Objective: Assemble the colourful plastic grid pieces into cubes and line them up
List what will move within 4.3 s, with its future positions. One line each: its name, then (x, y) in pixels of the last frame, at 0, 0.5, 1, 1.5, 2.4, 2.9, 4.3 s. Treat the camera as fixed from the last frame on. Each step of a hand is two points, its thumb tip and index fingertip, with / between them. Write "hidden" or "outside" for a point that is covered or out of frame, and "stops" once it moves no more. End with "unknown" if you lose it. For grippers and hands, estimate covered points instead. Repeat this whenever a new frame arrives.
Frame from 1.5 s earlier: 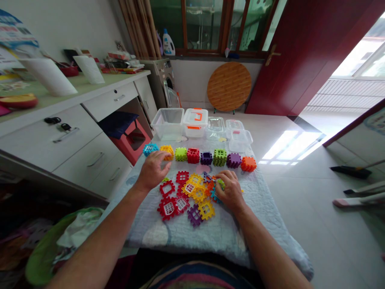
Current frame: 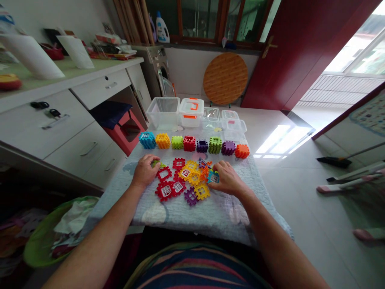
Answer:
blue square tile with white lattice: (214, 177) (200, 167) (193, 169) (185, 164) (144, 135) stops
left hand: (159, 163)/(160, 161) (159, 161)/(161, 158) (193, 178)/(197, 160) (185, 170)/(190, 156) (143, 140)/(150, 133) (148, 138)/(150, 129) (162, 179)/(165, 171)
right hand: (209, 183)/(213, 174) (199, 173)/(198, 162) (200, 167)/(201, 158) (204, 167)/(200, 168) (205, 166)/(204, 167) (205, 167)/(203, 165) (203, 170)/(202, 170)

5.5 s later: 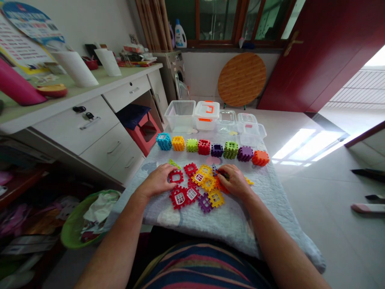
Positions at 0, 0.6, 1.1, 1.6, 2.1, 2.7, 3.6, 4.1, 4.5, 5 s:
red open frame tile: (176, 177) (190, 167) (191, 165) (205, 139) stops
red four-pane window tile: (191, 169) (192, 168) (193, 167) (206, 141) (206, 141) (206, 142) hidden hidden hidden hidden
red tile with white arched lattice: (179, 197) (179, 197) (179, 197) (179, 197) (179, 197) (179, 197) (182, 193) (180, 183) (178, 178) (171, 177)
red tile with white square lattice: (191, 194) (191, 194) (191, 194) (191, 194) (191, 194) (191, 194) (193, 187) (192, 180) stops
yellow open frame tile: hidden hidden hidden hidden hidden hidden (209, 183) (207, 183) (206, 183) (217, 174)
left hand: (175, 183)/(179, 172) (192, 174)/(189, 166) (191, 171)/(190, 164) (201, 146)/(205, 139) (201, 149)/(206, 141) (203, 149)/(207, 139) (190, 196)/(192, 185) (190, 186)/(190, 176) (189, 183)/(185, 168) (171, 168)/(177, 163)
right hand: (219, 175)/(217, 175) (218, 175)/(217, 175) (219, 175)/(217, 175) (219, 175)/(217, 174) (219, 175)/(217, 173) (219, 175)/(217, 174) (214, 187)/(210, 176) (210, 188)/(207, 182) (210, 187)/(208, 186) (221, 171)/(218, 168)

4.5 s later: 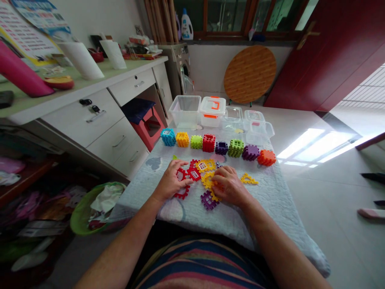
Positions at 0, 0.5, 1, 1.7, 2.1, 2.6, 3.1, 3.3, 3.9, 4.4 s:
red tile with white arched lattice: (181, 174) (174, 173) (175, 175) (175, 174) (175, 174) (175, 174) (173, 173) (173, 174) (175, 174) (209, 136)
red open frame tile: (182, 191) (182, 191) (182, 191) (181, 191) (174, 176) (174, 173) (173, 172) (173, 172) (175, 172) (209, 135)
yellow open frame tile: (209, 181) (221, 173) stops
left hand: (192, 179)/(188, 164) (175, 164)/(180, 159) (180, 172)/(180, 161) (182, 200)/(187, 190) (172, 173)/(175, 169) (175, 168)/(177, 165) (177, 179)/(174, 168) (177, 180)/(175, 168) (178, 178)/(176, 170) (210, 144)/(211, 135)
right hand: (213, 185)/(211, 184) (226, 169)/(222, 166) (229, 168)/(225, 168) (228, 168)/(225, 169) (228, 168)/(225, 170) (228, 169)/(225, 169) (228, 169)/(224, 170) (228, 169)/(224, 170) (228, 169)/(224, 170) (231, 167)/(227, 167)

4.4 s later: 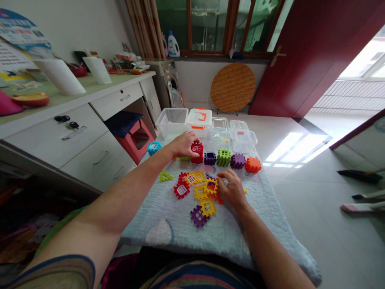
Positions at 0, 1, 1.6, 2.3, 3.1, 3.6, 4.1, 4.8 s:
yellow tile with white lattice: (191, 179) (191, 179) (191, 179) (195, 178) (194, 181) (193, 182) (196, 185) (194, 191)
left hand: (197, 156)/(199, 146) (189, 161)/(192, 152) (191, 186)/(189, 174) (195, 174)/(199, 174) (197, 174)/(199, 172) (196, 188)/(197, 178) (199, 174)/(203, 175) (192, 196)/(196, 190)
right hand: (220, 178)/(216, 179) (219, 179)/(215, 178) (212, 185)/(210, 180) (217, 188)/(212, 185) (216, 186)/(212, 183) (210, 196)/(209, 184) (214, 188)/(212, 177) (212, 188)/(212, 178)

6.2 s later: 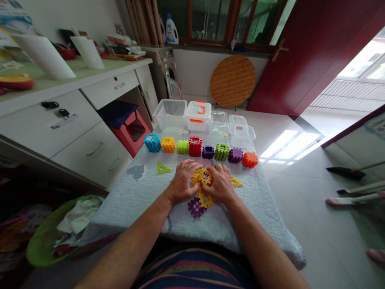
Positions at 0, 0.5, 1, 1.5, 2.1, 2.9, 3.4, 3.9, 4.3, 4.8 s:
yellow tile with white lattice: (197, 178) (204, 179) (205, 179) (204, 179) (204, 179) (199, 177) (166, 139) stops
yellow open frame tile: (206, 176) (206, 178) (206, 177) (205, 177) (205, 178) (200, 175) (167, 137) stops
left hand: (197, 183)/(203, 167) (201, 186)/(206, 170) (201, 185)/(205, 171) (204, 186)/(207, 171) (205, 186)/(206, 171) (198, 183)/(202, 170) (165, 144)/(167, 134) (165, 145)/(168, 136) (165, 148)/(171, 137) (166, 146)/(171, 138)
right hand: (203, 183)/(206, 173) (205, 186)/(206, 175) (208, 187)/(206, 174) (206, 186)/(205, 171) (207, 187)/(205, 172) (208, 185)/(206, 170) (211, 181)/(207, 169) stops

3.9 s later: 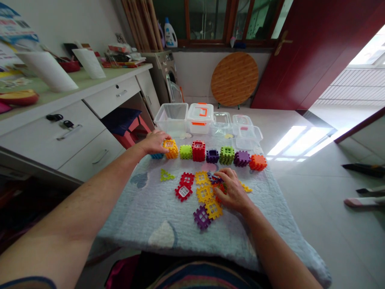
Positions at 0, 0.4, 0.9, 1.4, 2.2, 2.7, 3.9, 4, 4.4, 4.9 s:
red tile with white square lattice: (183, 192) (183, 192) (183, 192) (183, 192) (183, 192) (185, 192) (185, 178) (182, 179) (175, 178) (182, 198)
left hand: (168, 151)/(171, 141) (168, 154)/(173, 142) (169, 152)/(173, 143) (191, 182)/(195, 174) (173, 173)/(177, 171) (183, 181)/(185, 176) (192, 179)/(187, 171) (189, 179)/(186, 171) (182, 182)/(179, 179) (181, 195)/(178, 192)
right hand: (217, 188)/(212, 176) (217, 188)/(212, 177) (217, 188)/(213, 177) (228, 181)/(220, 175) (242, 176)/(239, 176) (217, 189)/(213, 184) (224, 183)/(219, 181) stops

